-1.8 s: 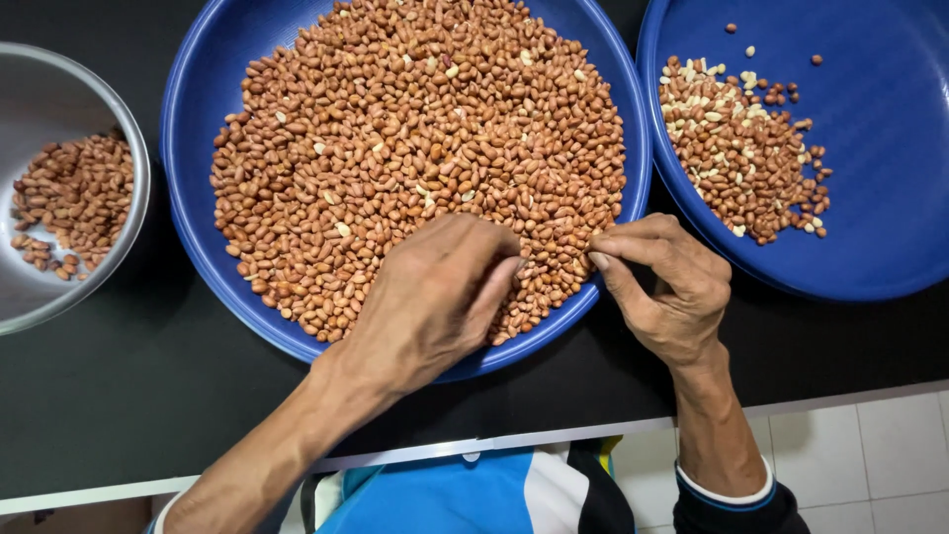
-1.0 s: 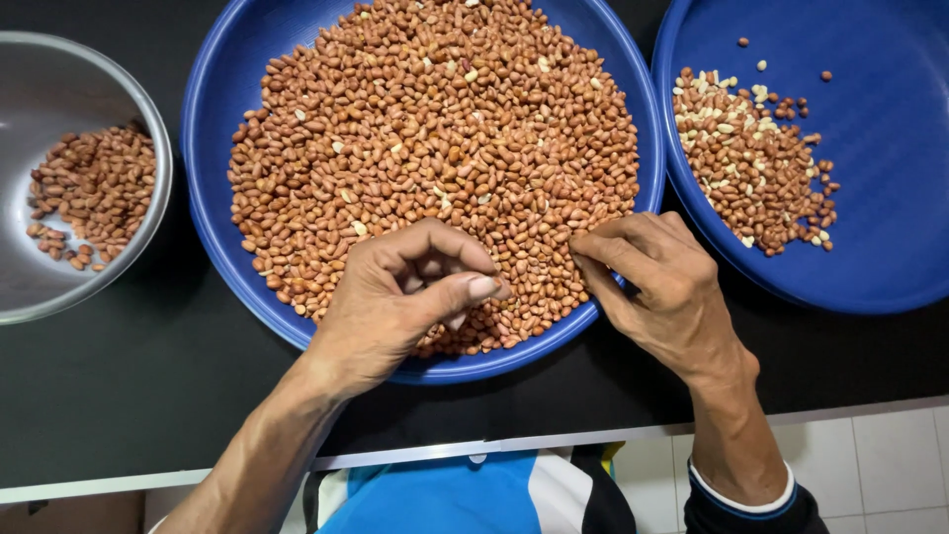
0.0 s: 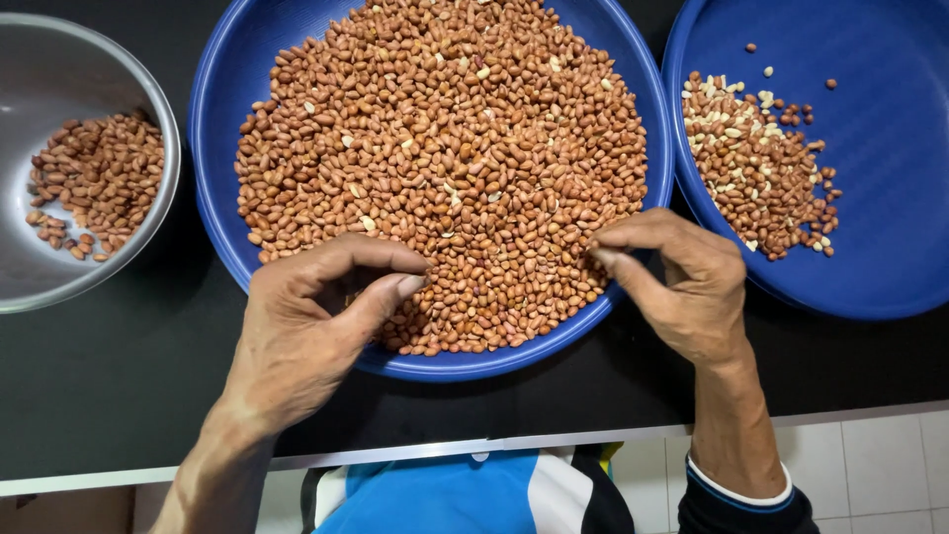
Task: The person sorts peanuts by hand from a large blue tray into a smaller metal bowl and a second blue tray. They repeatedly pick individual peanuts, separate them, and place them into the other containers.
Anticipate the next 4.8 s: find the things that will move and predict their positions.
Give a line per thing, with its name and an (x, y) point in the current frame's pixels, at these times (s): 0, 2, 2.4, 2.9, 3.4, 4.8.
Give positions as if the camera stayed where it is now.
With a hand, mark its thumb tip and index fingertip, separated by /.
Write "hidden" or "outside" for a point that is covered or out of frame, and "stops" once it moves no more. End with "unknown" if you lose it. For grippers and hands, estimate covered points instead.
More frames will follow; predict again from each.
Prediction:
left hand: (412, 279)/(426, 270) (123, 134)/(127, 101) (407, 250)/(408, 235) (474, 309)/(468, 299) (468, 276)/(480, 254) (526, 287)/(526, 290)
right hand: (594, 253)/(600, 239) (680, 230)/(686, 206) (543, 275)/(544, 267) (586, 269)/(593, 255) (535, 307)/(521, 287) (740, 203)/(747, 196)

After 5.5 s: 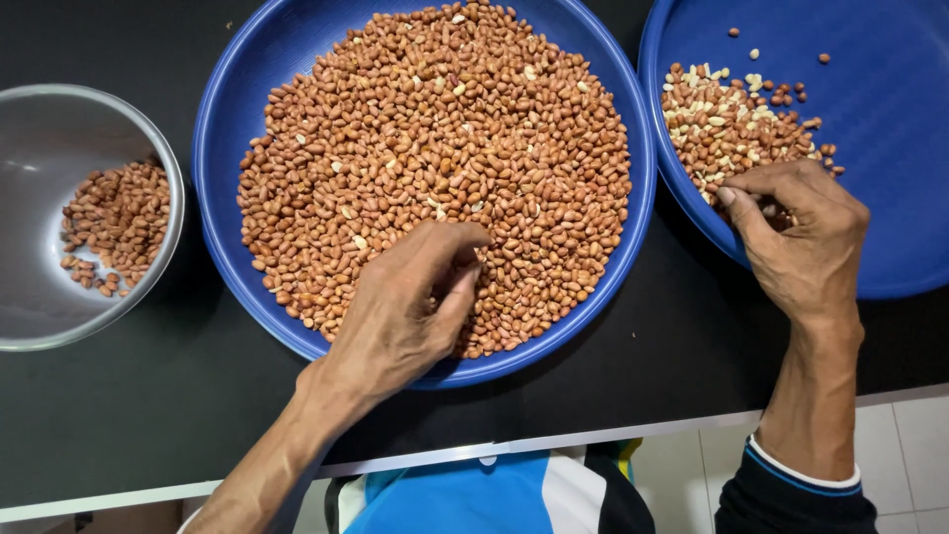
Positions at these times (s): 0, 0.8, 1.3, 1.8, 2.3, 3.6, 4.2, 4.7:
left hand: (471, 272)/(488, 250) (518, 252)/(520, 246) (330, 222)/(344, 205) (80, 199)/(77, 183) (449, 252)/(446, 240) (462, 257)/(456, 254) (453, 247)/(452, 236) (437, 237)/(446, 232)
right hand: (727, 186)/(732, 186) (722, 186)/(728, 188) (654, 223)/(656, 212) (592, 238)/(590, 221) (554, 267)/(548, 248) (514, 243)/(499, 241) (601, 221)/(598, 212) (676, 186)/(679, 170)

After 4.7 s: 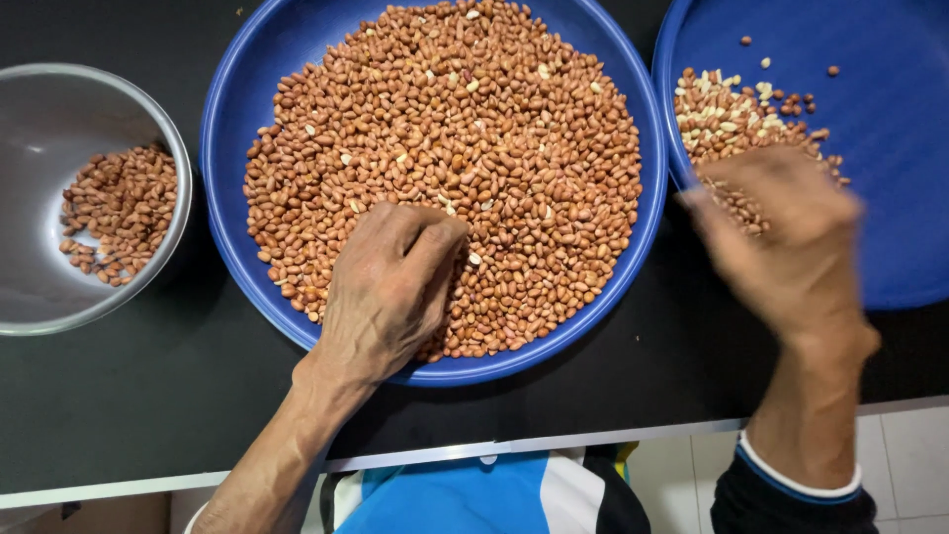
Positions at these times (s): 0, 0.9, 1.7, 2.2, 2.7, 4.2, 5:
left hand: (453, 239)/(462, 234) (458, 258)/(464, 246) (488, 271)/(488, 277) (489, 269)/(480, 278) (397, 269)/(423, 255) (74, 187)/(62, 149) (450, 269)/(456, 258)
right hand: (691, 195)/(695, 179) (564, 269)/(565, 250) (593, 278)/(599, 265) (595, 281)/(600, 268) (607, 278)/(612, 265) (794, 167)/(795, 141) (527, 269)/(517, 270)

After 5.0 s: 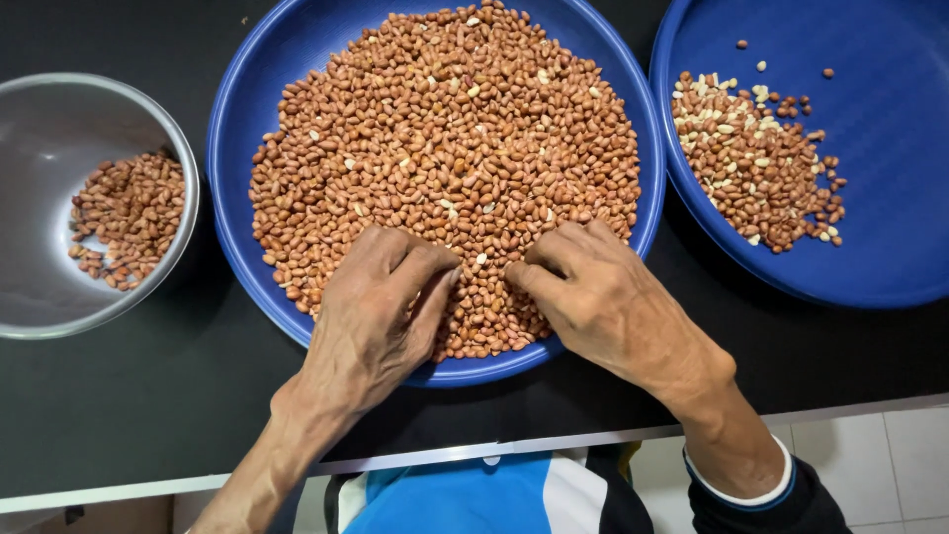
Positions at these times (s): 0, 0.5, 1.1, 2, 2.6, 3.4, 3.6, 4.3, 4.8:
small peanut: hidden hidden hidden (612, 285) (763, 195) hidden hidden hidden hidden
left hand: (450, 273)/(456, 262) (480, 309)/(478, 299) (447, 286)/(451, 280) (432, 276)/(437, 272) (413, 273)/(423, 276) (451, 261)/(452, 255) (444, 259)/(447, 255) (447, 254)/(450, 249) (441, 251)/(447, 250)
right hand: (526, 272)/(516, 274) (522, 274)/(523, 274) (500, 317)/(484, 312) (606, 291)/(618, 274) (764, 194)/(774, 186) (576, 256)/(569, 233) (568, 246)/(569, 237) (541, 285)/(533, 266) (546, 279)/(541, 269)

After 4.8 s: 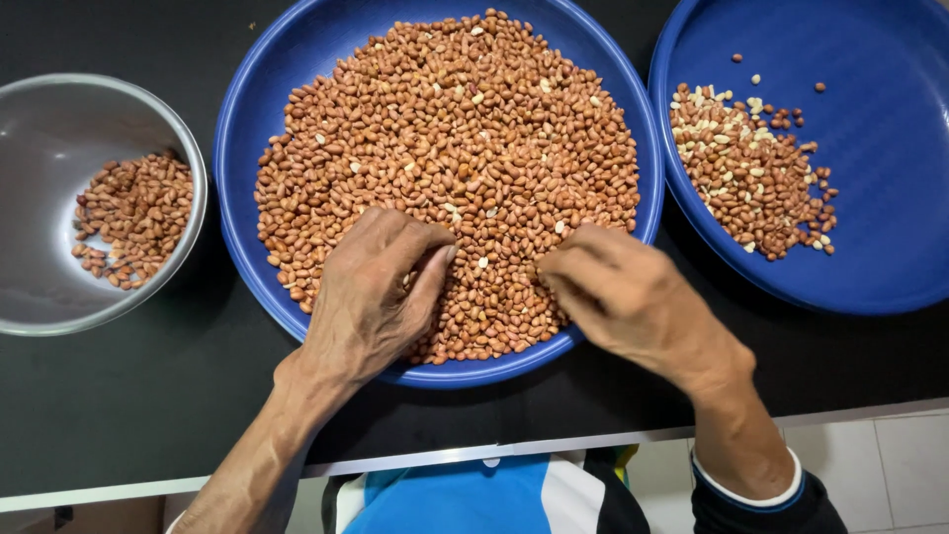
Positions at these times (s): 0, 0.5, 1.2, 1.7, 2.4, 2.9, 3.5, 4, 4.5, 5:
left hand: (447, 249)/(452, 248) (485, 266)/(484, 254) (428, 247)/(430, 243) (506, 267)/(498, 260) (494, 256)/(486, 250) (444, 239)/(450, 232) (448, 238)/(452, 238) (450, 237)/(453, 236) (446, 237)/(451, 235) (481, 298)/(472, 292)
right hand: (548, 278)/(544, 268) (578, 277)/(574, 271) (793, 174)/(785, 171) (752, 181)/(750, 172) (553, 284)/(547, 266) (535, 266)/(539, 263) (526, 291)/(524, 280) (512, 301)/(515, 297) (582, 271)/(575, 254) (795, 204)/(787, 190)

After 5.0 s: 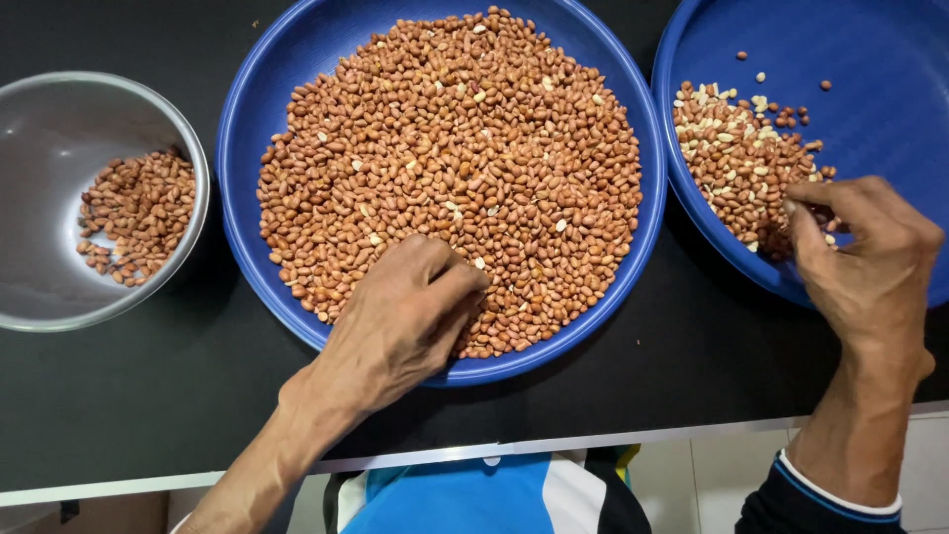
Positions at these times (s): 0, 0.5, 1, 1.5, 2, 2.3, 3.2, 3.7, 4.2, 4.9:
left hand: (484, 294)/(475, 288) (490, 292)/(480, 285) (460, 276)/(461, 271) (453, 259)/(456, 260) (499, 257)/(492, 261) (490, 256)/(482, 262) (520, 249)/(521, 250) (309, 221)/(310, 207) (103, 194)/(107, 180) (270, 207)/(279, 205)
right hand: (800, 201)/(791, 187) (772, 202)/(783, 204) (765, 208)/(773, 208) (762, 210)/(771, 209) (759, 209)/(760, 205) (760, 208)/(761, 205) (580, 256)/(578, 236) (610, 241)/(610, 228) (605, 241)/(605, 223) (345, 331)/(347, 331)

